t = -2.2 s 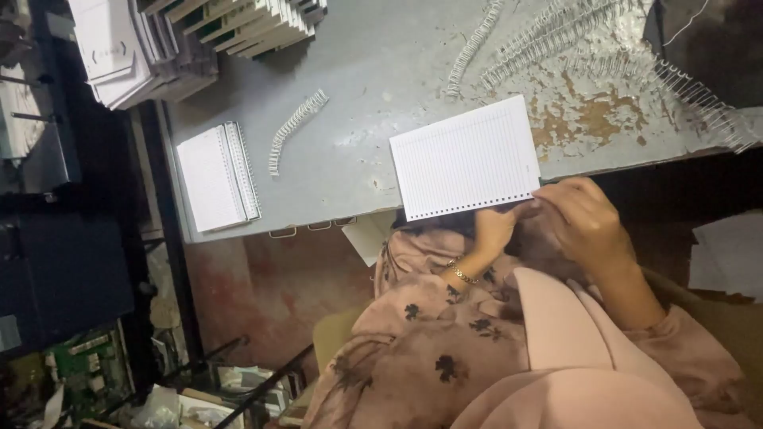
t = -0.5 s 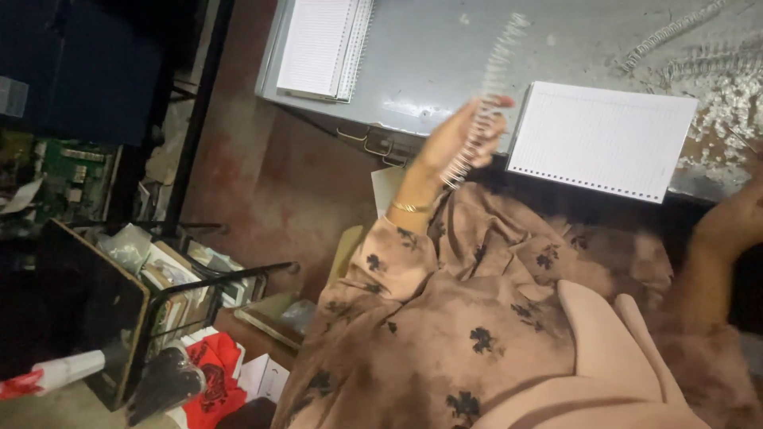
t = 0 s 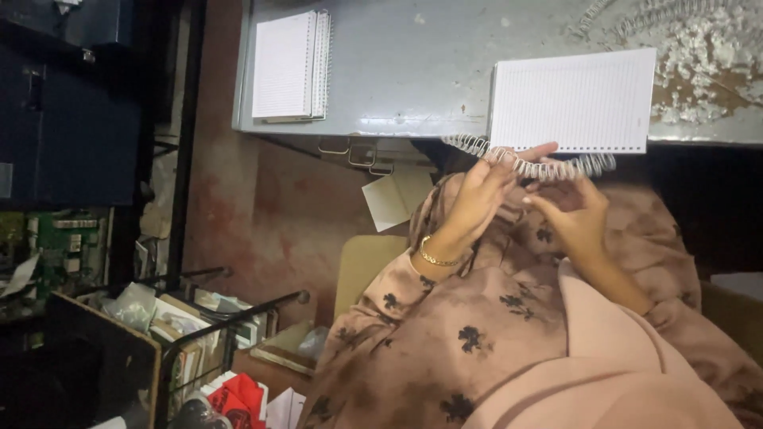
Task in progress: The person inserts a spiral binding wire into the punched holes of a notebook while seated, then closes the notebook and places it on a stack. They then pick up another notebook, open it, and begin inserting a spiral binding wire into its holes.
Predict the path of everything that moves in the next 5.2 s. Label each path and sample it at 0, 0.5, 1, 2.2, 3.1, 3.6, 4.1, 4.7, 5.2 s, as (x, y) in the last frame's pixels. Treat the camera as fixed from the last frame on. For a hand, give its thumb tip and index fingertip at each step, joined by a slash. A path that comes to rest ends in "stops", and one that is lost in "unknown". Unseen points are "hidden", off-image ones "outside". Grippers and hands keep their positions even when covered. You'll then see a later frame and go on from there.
white spiral binding wire: (533, 169) (550, 215) (560, 196) (571, 177) (537, 145) (545, 152) stops
left hand: (517, 154)/(526, 153) (518, 201)/(514, 156) (525, 196)/(523, 186) (492, 126)/(492, 144) (494, 134)/(495, 145) stops
right hand: (532, 200)/(553, 172) (544, 227)/(564, 193) (563, 216)/(580, 196) (515, 184)/(529, 186) (512, 152)/(519, 159) (518, 153)/(531, 162) (516, 153)/(530, 160) (511, 152)/(520, 158) (507, 153)/(524, 158)

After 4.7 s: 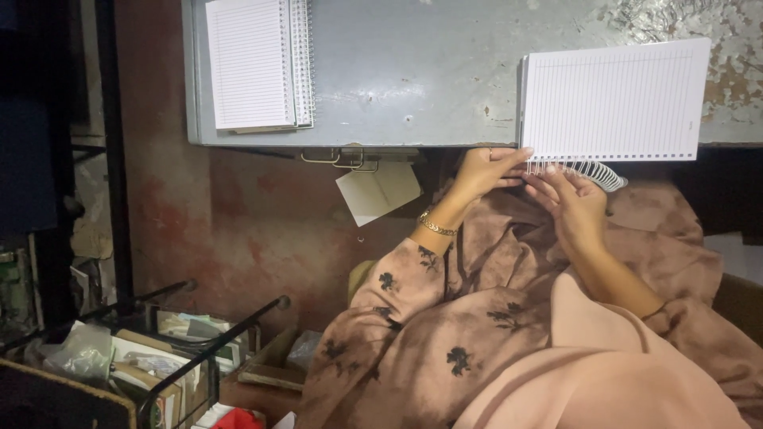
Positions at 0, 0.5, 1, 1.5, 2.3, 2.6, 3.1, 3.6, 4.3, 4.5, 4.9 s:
right hand: (549, 166)/(551, 168) (542, 167)/(555, 167) (539, 163)/(547, 166) (533, 163)/(536, 171) (525, 164)/(531, 174) (530, 163)/(536, 177) (526, 164)/(532, 175) (532, 168)/(538, 175) (532, 161)/(529, 174) (533, 157)/(532, 175) (538, 165)/(537, 173)

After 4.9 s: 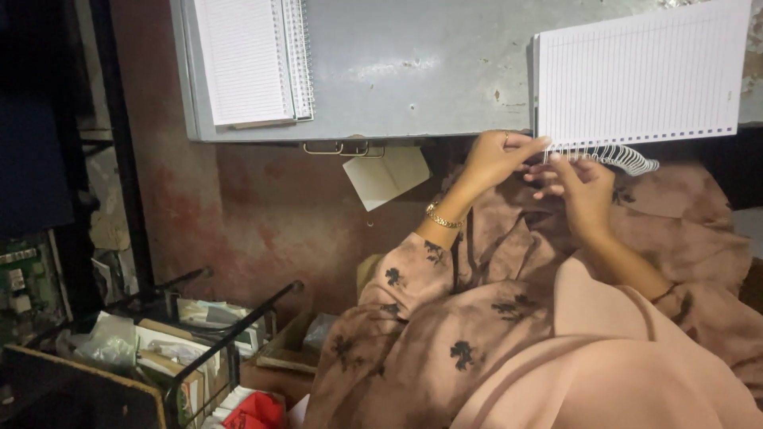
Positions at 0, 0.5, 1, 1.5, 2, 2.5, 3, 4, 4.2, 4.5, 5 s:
white lined punched notebook: (641, 76) (643, 77) (644, 78) (637, 81) (640, 82) (636, 83) (633, 82) (634, 80) (631, 84) (625, 81) (636, 80)
white spiral binding wire: (606, 154) (609, 153) (605, 155) (613, 158) (616, 156) (633, 158) (639, 156) (637, 153) (637, 160) (631, 157) (633, 163)
left hand: (552, 140)/(543, 142) (556, 143)/(545, 146) (556, 146)/(544, 149) (555, 148)/(543, 160) (577, 145)/(563, 161) (582, 145)/(559, 149) (569, 148)/(548, 152) (575, 149)/(554, 155) (573, 146)/(552, 152) (584, 148)/(563, 153) (601, 148)/(583, 155)
right hand: (554, 156)/(553, 164) (561, 148)/(560, 164) (577, 155)/(572, 166) (576, 154)/(571, 164) (573, 154)/(569, 164) (585, 163)/(592, 164) (591, 160)/(591, 167) (587, 151)/(587, 163) (582, 152)/(587, 164) (594, 150)/(596, 161) (595, 164)/(599, 166)

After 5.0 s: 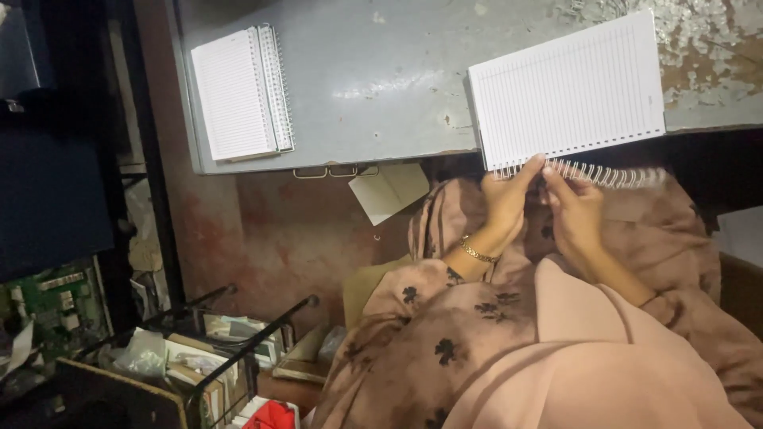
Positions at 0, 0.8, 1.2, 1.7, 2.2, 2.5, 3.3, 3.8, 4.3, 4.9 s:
white lined punched notebook: (568, 94) (567, 95) (568, 95) (567, 100) (565, 96) (567, 97) (556, 107) stops
white spiral binding wire: (577, 170) (580, 164) (580, 163) (577, 164) (578, 159) (578, 161) (561, 170) stops
left hand: (544, 158)/(531, 165) (546, 154)/(529, 157) (545, 156)/(532, 161) (537, 159)/(524, 160) (558, 150)/(555, 170) (561, 151)/(553, 170) (567, 157)/(554, 175) (581, 151)/(566, 169) (579, 157)/(555, 172) (572, 184)/(576, 197)
right hand: (545, 172)/(550, 174) (547, 170)/(558, 182) (545, 156)/(560, 165) (551, 159)/(557, 168) (560, 160)/(565, 166) (563, 156)/(564, 168) (572, 162)/(570, 177) (601, 170)/(610, 170) (608, 172)/(622, 167) (629, 160)/(628, 166)

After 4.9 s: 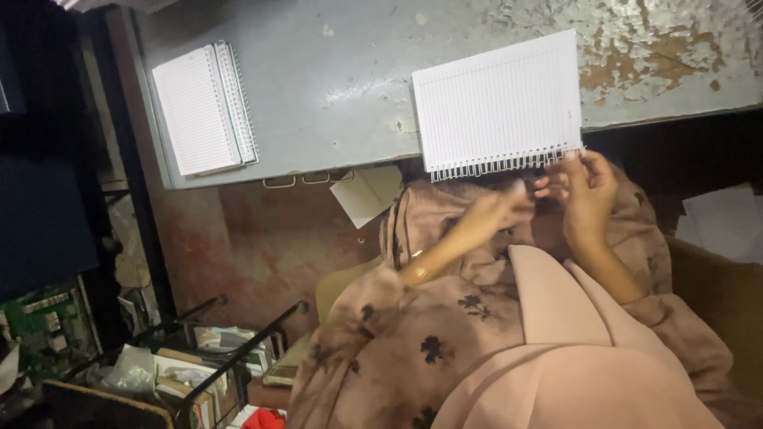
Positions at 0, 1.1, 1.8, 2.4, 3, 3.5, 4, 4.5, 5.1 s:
left hand: (513, 182)/(524, 193) (543, 139)/(567, 136) (532, 138)/(568, 128) (535, 143)/(554, 139) (544, 148)/(548, 166) (546, 148)/(547, 171) (548, 143)/(546, 168) (551, 147)/(550, 162) (557, 141)/(555, 165)
right hand: (570, 154)/(570, 161) (557, 154)/(558, 163) (545, 153)/(552, 163) (544, 145)/(547, 161) (562, 153)/(561, 161) (558, 154)/(559, 160) (554, 155)/(552, 165) (558, 149)/(556, 159) (567, 152)/(565, 159)

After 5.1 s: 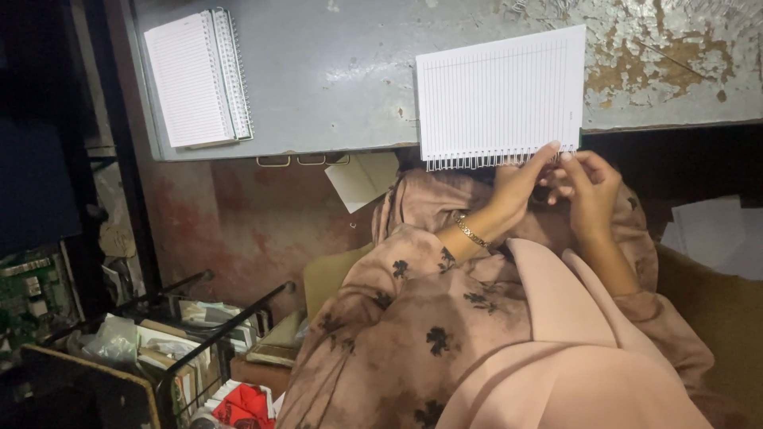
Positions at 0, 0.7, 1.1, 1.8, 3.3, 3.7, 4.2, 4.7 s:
white lined punched notebook: (501, 98) (501, 100) (497, 108) (495, 100) (495, 103) (485, 127) (505, 122) (518, 148)
white spiral binding wire: (501, 160) (497, 158) (490, 163) (490, 155) (497, 158) (490, 179) (455, 84) (451, 149)
left hand: (556, 145)/(552, 169) (553, 146)/(548, 149) (549, 150)/(541, 176) (542, 146)/(540, 163) (509, 197)/(501, 200) (488, 168)/(500, 154) (464, 148)/(454, 104) (456, 183)/(453, 171)
right hand: (565, 157)/(561, 163) (560, 149)/(557, 160) (559, 144)/(557, 173) (559, 144)/(551, 151) (543, 151)/(536, 160) (555, 158)/(541, 155) (527, 178)/(543, 140) (524, 164)/(545, 144)

